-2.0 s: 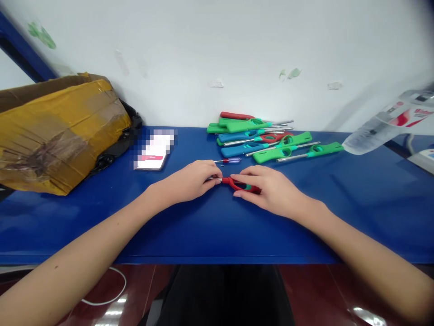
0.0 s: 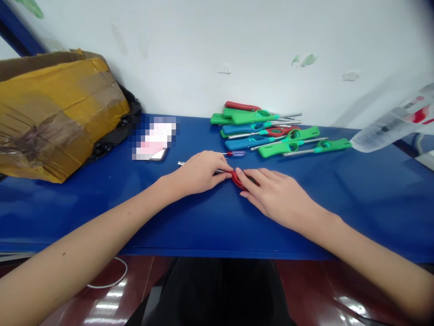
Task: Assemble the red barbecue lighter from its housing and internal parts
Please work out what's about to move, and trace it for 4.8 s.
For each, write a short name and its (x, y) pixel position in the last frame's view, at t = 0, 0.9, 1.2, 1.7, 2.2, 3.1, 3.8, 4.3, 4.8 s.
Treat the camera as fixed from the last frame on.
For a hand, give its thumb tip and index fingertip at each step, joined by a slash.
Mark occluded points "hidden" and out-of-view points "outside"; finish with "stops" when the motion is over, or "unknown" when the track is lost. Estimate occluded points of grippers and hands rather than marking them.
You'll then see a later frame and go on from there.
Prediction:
red lighter body with metal nozzle: (237, 179) (242, 181) (241, 177) (244, 176) (247, 175) (248, 170) (246, 177) (245, 182) (245, 181)
red housing cover: (244, 178) (250, 179) (249, 175) (251, 175) (255, 174) (259, 168) (256, 174) (256, 177) (256, 179)
green plastic trigger: hidden (250, 182) hidden hidden hidden (249, 170) (246, 179) (247, 183) (243, 183)
left hand: (230, 175)/(236, 177) (230, 176)/(235, 177) (234, 177)/(235, 172) (240, 178)/(235, 176) (239, 178)/(237, 174) (237, 169)/(242, 159) (250, 178)/(243, 178) (255, 180)/(243, 192) (242, 175)/(235, 183)
right hand: (244, 190)/(237, 172) (252, 188)/(240, 173) (254, 182)/(241, 171) (250, 181)/(243, 172) (255, 179)/(247, 169) (264, 170)/(258, 163) (266, 168)/(261, 169) (260, 172)/(255, 168) (260, 186)/(256, 185)

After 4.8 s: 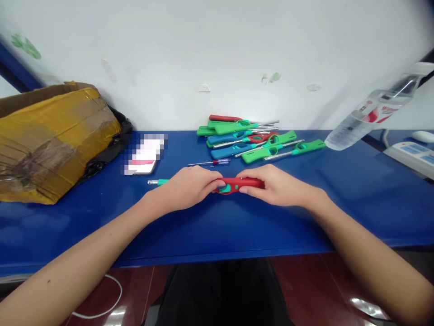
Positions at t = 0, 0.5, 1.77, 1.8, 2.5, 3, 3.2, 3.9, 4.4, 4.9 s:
red lighter body with metal nozzle: (229, 187) (229, 166) (224, 188) (224, 189) (227, 188) (225, 185) (228, 180) (226, 177) (221, 175) (226, 179)
red housing cover: (238, 184) (238, 167) (232, 186) (232, 186) (234, 185) (232, 182) (235, 179) (233, 174) (229, 171) (233, 174)
green plastic trigger: (227, 188) (228, 167) (222, 188) (222, 188) (225, 189) (226, 183) hidden hidden hidden hidden
left hand: (224, 181)/(220, 190) (226, 176)/(223, 171) (222, 194)/(221, 186) (222, 194)/(221, 186) (221, 197)/(223, 185) (215, 189)/(217, 187) (212, 183)/(215, 182) (209, 182)/(210, 180) (213, 176)/(212, 172) (219, 179)/(215, 175)
right hand: (241, 191)/(240, 190) (239, 173)/(236, 175) (234, 190)/(233, 192) (234, 190)/(233, 192) (237, 196)/(230, 184) (239, 185)/(230, 181) (243, 186)/(234, 174) (251, 180)/(241, 174) (236, 191)/(224, 179) (236, 185)/(225, 182)

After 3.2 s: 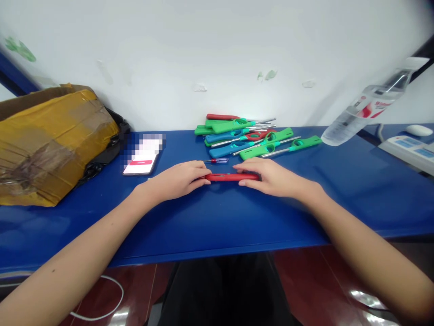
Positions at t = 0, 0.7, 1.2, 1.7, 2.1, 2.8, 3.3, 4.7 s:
red lighter body with metal nozzle: (227, 178) (224, 175) (219, 173) (224, 177) (224, 181) stops
red housing cover: (233, 177) (230, 172) (226, 169) (231, 172) (231, 176) (230, 176) (227, 178) (234, 179)
left hand: (210, 182)/(214, 181) (208, 180)/(208, 178) (211, 175)/(210, 170) (217, 177)/(214, 174) (218, 181)/(216, 177) (218, 182)/(213, 181) (220, 183)/(214, 181) (218, 186)/(215, 183)
right hand: (240, 183)/(231, 172) (248, 178)/(239, 172) (234, 188)/(222, 177) (233, 183)/(223, 180) (233, 186)/(225, 186) (233, 185)/(228, 188) (230, 182)/(226, 186) (229, 191)/(227, 178)

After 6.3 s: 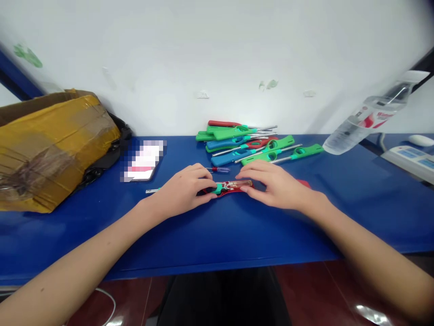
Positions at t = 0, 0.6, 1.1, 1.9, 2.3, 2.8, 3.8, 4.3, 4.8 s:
red lighter body with metal nozzle: (225, 188) (221, 189) (221, 188) (218, 190) (216, 190) (215, 188) (218, 190) stops
green plastic trigger: (218, 188) (216, 188) (213, 192) (210, 210) (210, 210) (215, 196) (221, 182) (218, 180) (218, 177)
left hand: (215, 195)/(217, 190) (210, 190)/(209, 193) (204, 188)/(206, 192) (207, 185)/(208, 187) (206, 180)/(208, 180) (204, 174)/(206, 174) (209, 184)/(212, 184) (213, 183)/(213, 185) (215, 185)/(221, 170)
right hand: (243, 188)/(237, 182) (226, 189)/(220, 188) (227, 189)/(222, 189) (223, 194)/(218, 192) (214, 226)/(212, 207) (215, 203)/(211, 193) (218, 187)/(223, 180) (222, 181)/(217, 176) (219, 182)/(217, 191)

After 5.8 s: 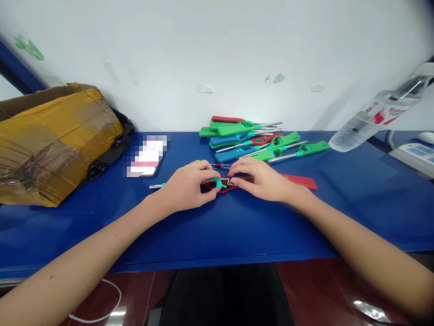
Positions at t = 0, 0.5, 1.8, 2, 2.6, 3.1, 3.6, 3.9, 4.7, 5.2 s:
left hand: (216, 189)/(221, 182) (218, 190)/(220, 184) (213, 178)/(216, 181) (214, 176)/(215, 177) (212, 180)/(217, 181) (214, 181)/(220, 183) (221, 189)/(221, 184) (223, 189)/(219, 185) (210, 186)/(213, 186) (208, 186)/(212, 184)
right hand: (232, 181)/(228, 181) (233, 184)/(229, 183) (233, 187)/(228, 184) (233, 187)/(228, 184) (233, 187)/(228, 184) (233, 187)/(227, 184) (232, 187)/(227, 183) (231, 186)/(225, 183) (231, 188)/(222, 182) (222, 189)/(216, 186)

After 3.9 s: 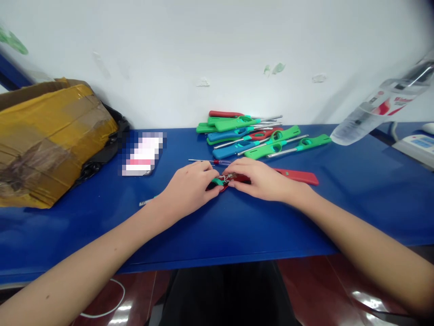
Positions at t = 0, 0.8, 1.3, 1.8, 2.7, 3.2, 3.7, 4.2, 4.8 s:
left hand: (221, 186)/(218, 182) (208, 183)/(211, 184) (206, 183)/(210, 181) (204, 183)/(209, 182) (207, 182)/(210, 181) (215, 185)/(219, 184) (212, 182)/(221, 182) (215, 181)/(223, 183) (212, 174)/(210, 177)
right hand: (230, 184)/(224, 180) (230, 185)/(221, 179) (220, 186)/(214, 183) (223, 182)/(219, 181) (223, 185)/(217, 181) (243, 181)/(233, 172) (239, 184)/(230, 178) (239, 184)/(233, 178) (238, 180)/(235, 174)

